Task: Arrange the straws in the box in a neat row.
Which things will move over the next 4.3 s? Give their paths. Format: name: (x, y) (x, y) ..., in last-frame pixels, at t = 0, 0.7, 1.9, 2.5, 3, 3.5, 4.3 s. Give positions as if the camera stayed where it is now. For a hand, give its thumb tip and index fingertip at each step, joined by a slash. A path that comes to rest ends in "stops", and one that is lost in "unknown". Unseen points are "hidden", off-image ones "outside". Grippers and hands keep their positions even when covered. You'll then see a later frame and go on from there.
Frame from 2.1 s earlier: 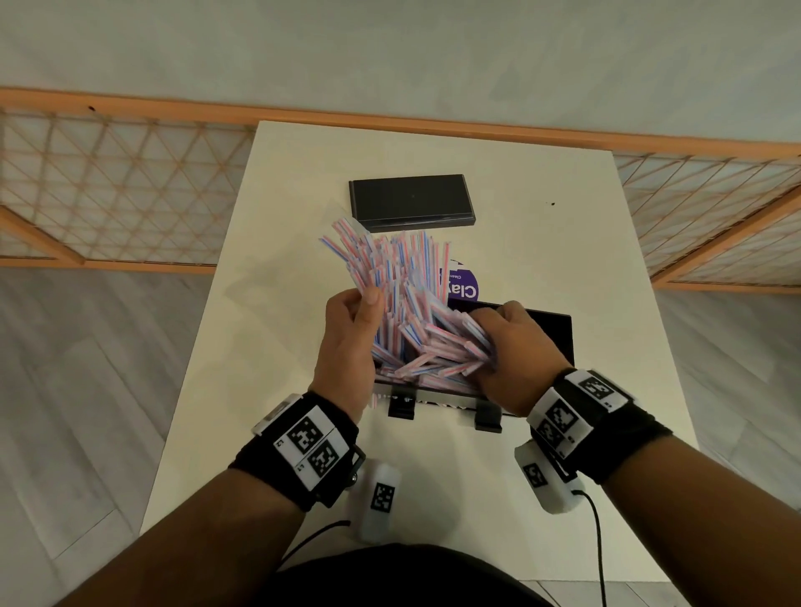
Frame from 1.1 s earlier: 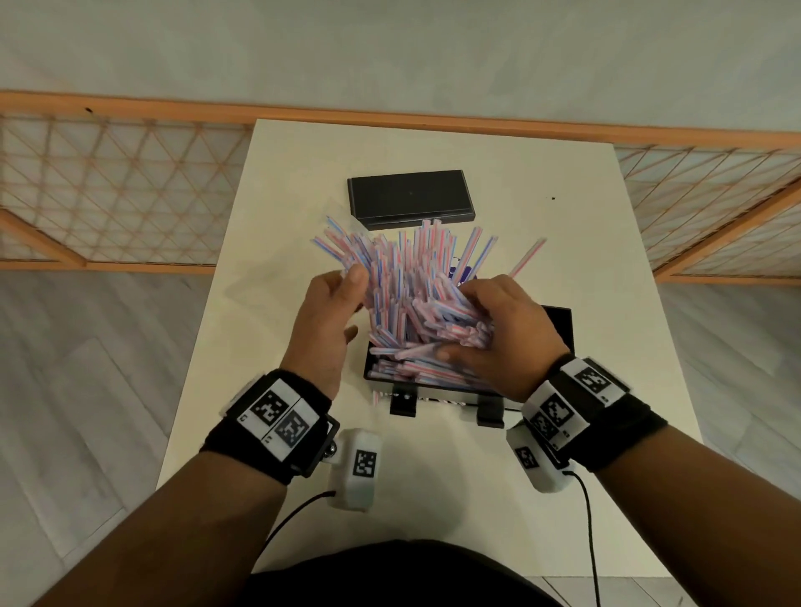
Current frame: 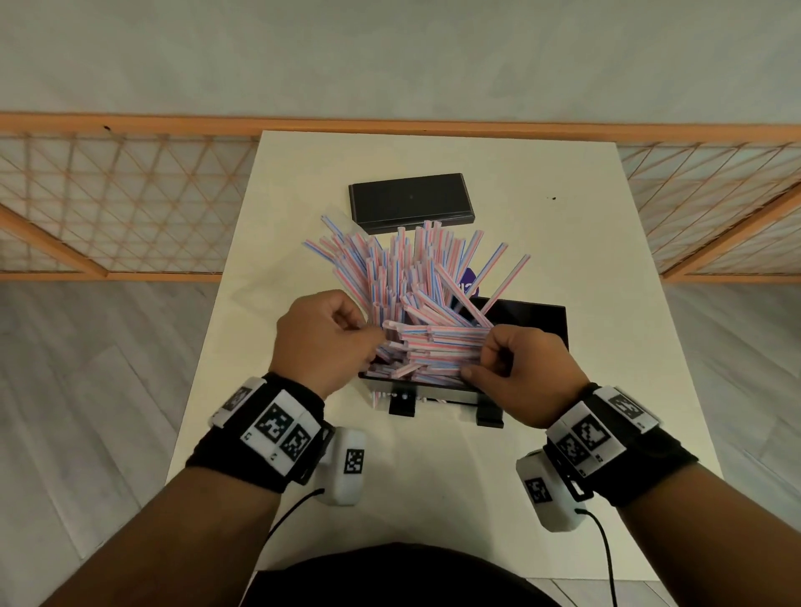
bunch of pink and blue striped straws: (416, 304) (418, 305) (432, 314) (415, 305) (421, 305) (434, 308) (424, 308)
single striped straw: hidden (376, 259) (486, 282) hidden hidden hidden hidden
left hand: (373, 335)/(362, 336) (346, 206)/(337, 217) (400, 138)/(391, 188) (357, 318)/(349, 324) (374, 311)/(362, 314) (364, 99)/(354, 101) (404, 380)/(376, 361)
right hand: (464, 369)/(492, 372) (461, 345)/(488, 343) (442, 282)/(492, 332) (445, 376)/(492, 367) (445, 369)/(481, 368) (456, 359)/(487, 357) (497, 338)/(520, 328)

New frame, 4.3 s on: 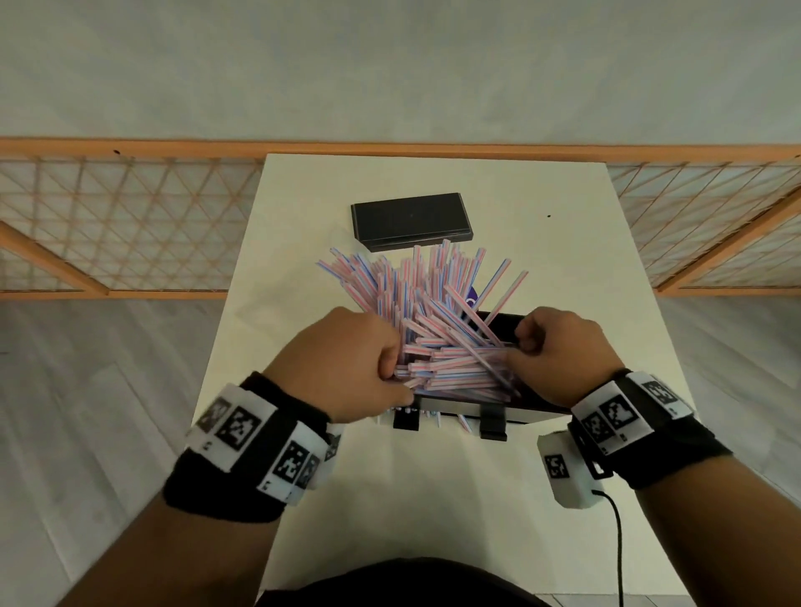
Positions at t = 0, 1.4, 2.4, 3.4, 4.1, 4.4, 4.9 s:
bunch of pink and blue striped straws: (428, 322) (398, 304) (409, 324) (402, 323) (402, 326) (397, 309) (414, 326)
single striped straw: hidden hidden (375, 432) (378, 452) (413, 452) (422, 359) hidden
left hand: (410, 392)/(383, 374) (417, 267)/(411, 260) (338, 374)/(351, 369) (382, 427)/(380, 427) (428, 480)/(428, 486) (470, 366)/(478, 372) (373, 310)/(342, 297)
right hand: (499, 351)/(520, 341) (380, 356)/(411, 273) (467, 408)/(466, 386) (448, 401)/(467, 395) (445, 403)/(466, 396) (473, 374)/(453, 365) (482, 383)/(491, 377)

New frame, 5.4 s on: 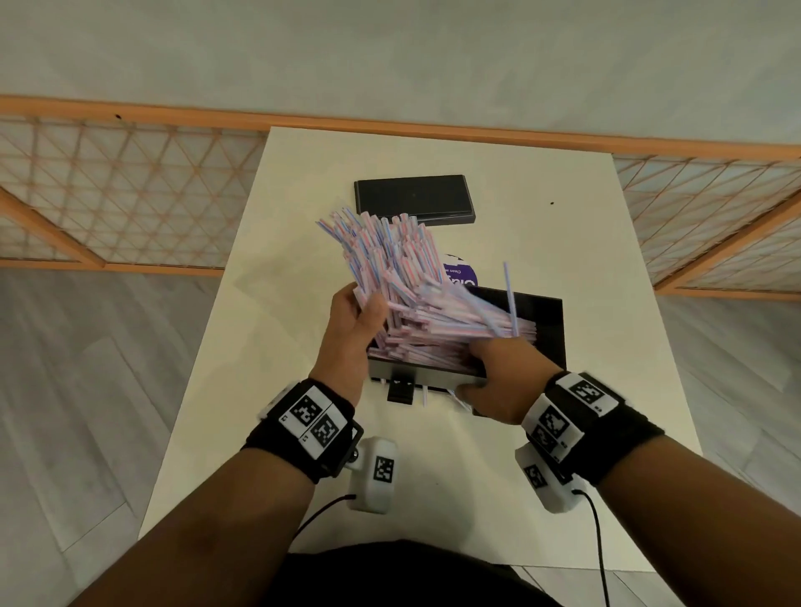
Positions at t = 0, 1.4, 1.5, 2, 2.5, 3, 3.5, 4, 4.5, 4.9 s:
single striped straw: hidden (472, 271) (472, 271) (472, 271) (472, 271) (472, 271) (534, 325) hidden hidden hidden
left hand: (386, 291)/(373, 292) (412, 302)/(382, 287) (413, 304)/(382, 288) (421, 311)/(386, 290) (432, 323)/(385, 279) (437, 334)/(387, 287) (433, 339)/(399, 288) (435, 347)/(392, 292) (419, 351)/(389, 292) (425, 366)/(391, 290)
right hand: (456, 385)/(470, 378) (448, 419)/(441, 373) (445, 422)/(436, 368) (435, 419)/(427, 361) (433, 418)/(419, 359) (451, 401)/(449, 374) (536, 315)/(555, 306) (455, 301)/(463, 268) (464, 344)/(474, 324) (456, 273)/(466, 278)

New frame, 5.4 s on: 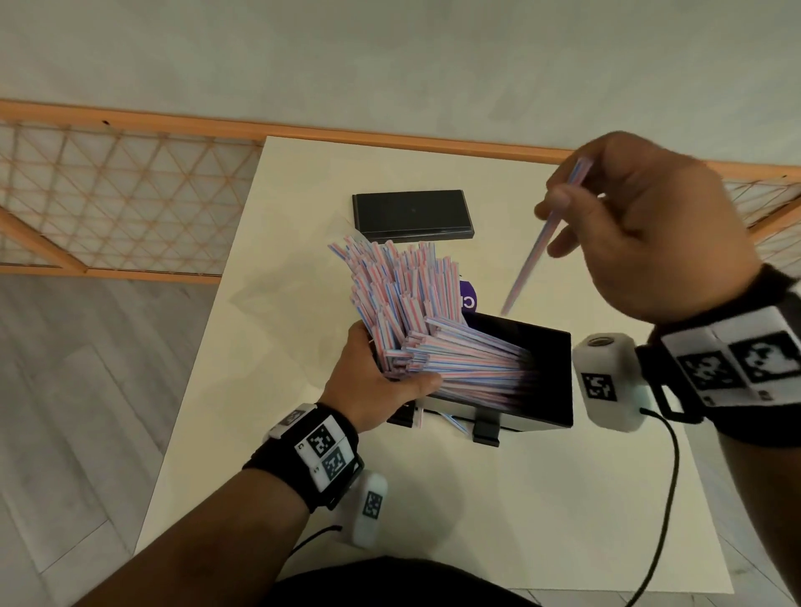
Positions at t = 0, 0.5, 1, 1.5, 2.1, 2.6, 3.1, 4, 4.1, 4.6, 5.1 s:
bunch of pink and blue striped straws: (419, 323) (416, 320) (413, 316) (408, 313) (420, 307) (420, 320) stops
left hand: (436, 379)/(395, 321) (426, 341)/(405, 296) (436, 329)/(406, 293) (428, 321)/(408, 276) (455, 326)/(448, 283) (395, 293)/(381, 272) (424, 326)/(394, 291) (426, 333)/(394, 295) (432, 336)/(398, 295) (446, 392)/(398, 306) (433, 383)/(390, 313)
right hand: (560, 180)/(557, 192) (446, 396)/(472, 345) (424, 401)/(442, 349) (419, 389)/(448, 340) (410, 380)/(430, 302) (461, 387)/(497, 380) (451, 432)/(456, 388) (464, 445)/(453, 413) (461, 443)/(454, 409) (438, 425)/(447, 402) (451, 397)/(461, 378)

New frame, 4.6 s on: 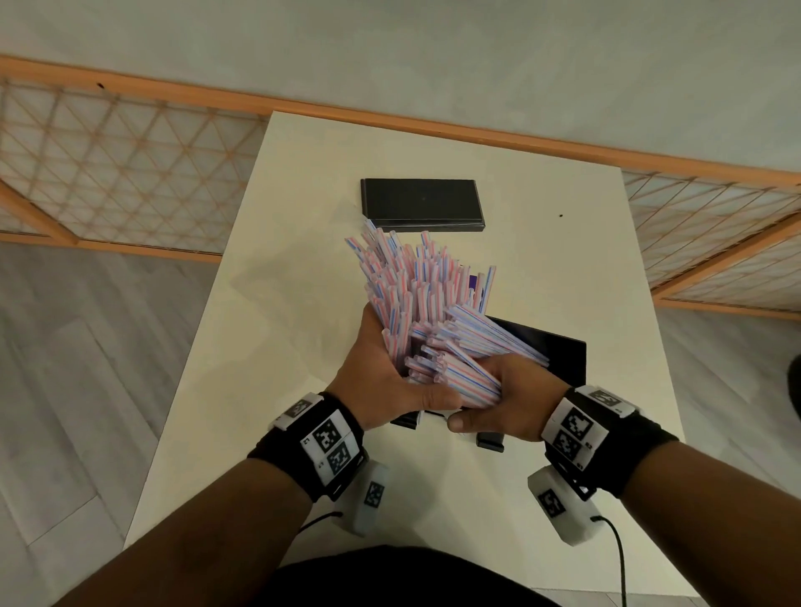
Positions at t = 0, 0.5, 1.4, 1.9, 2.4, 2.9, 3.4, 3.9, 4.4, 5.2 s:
bunch of pink and blue striped straws: (432, 315) (432, 314) (435, 318) (462, 319) (491, 377) (459, 346) (447, 320) (490, 387) (450, 331) (437, 315)
small handful of striped straws: hidden hidden (389, 327) (431, 305) (547, 187) (529, 317) hidden hidden hidden hidden
few striped straws: hidden hidden hidden hidden hidden hidden (445, 329) (529, 247) hidden hidden
left hand: (457, 394)/(408, 300) (444, 384)/(400, 307) (413, 321)/(386, 354) (450, 298)/(416, 320) (599, 206)/(551, 221) (450, 189)/(434, 221) (457, 330)/(436, 341) (564, 249)/(531, 272) (435, 248)/(403, 242) (469, 387)/(400, 304)
right hand: (445, 426)/(455, 402) (461, 398)/(472, 378) (458, 385)/(478, 357) (443, 381)/(473, 336) (481, 281)/(476, 304) (485, 321)/(517, 366) (481, 381)/(492, 353) (481, 325)/(487, 316) (488, 385)/(527, 385) (455, 434)/(471, 403)

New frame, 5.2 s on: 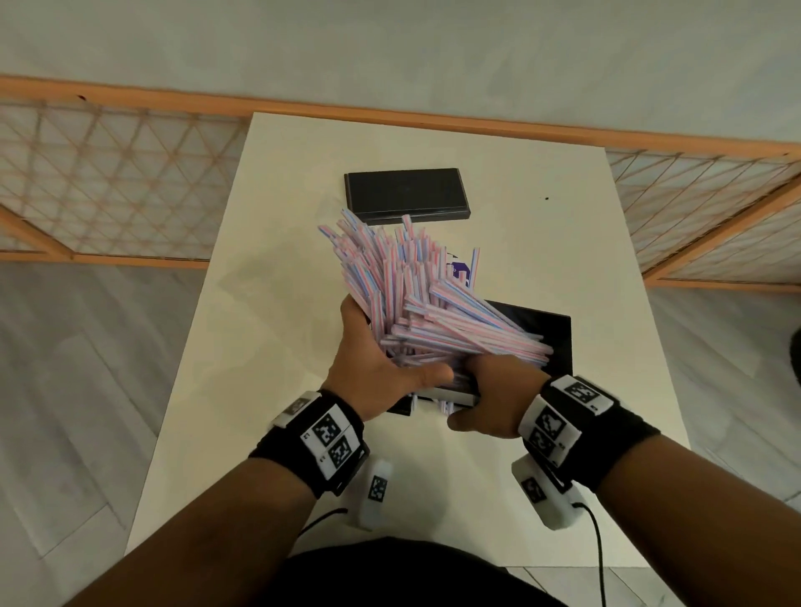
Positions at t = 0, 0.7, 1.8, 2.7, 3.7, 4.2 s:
left hand: (452, 367)/(383, 292) (438, 390)/(385, 287) (436, 392)/(391, 295) (428, 394)/(394, 312) (434, 366)/(391, 296) (428, 351)/(399, 306)
right hand: (445, 417)/(461, 387) (440, 405)/(458, 380) (423, 428)/(432, 391) (435, 435)/(435, 395) (427, 435)/(405, 369) (402, 406)/(420, 373)

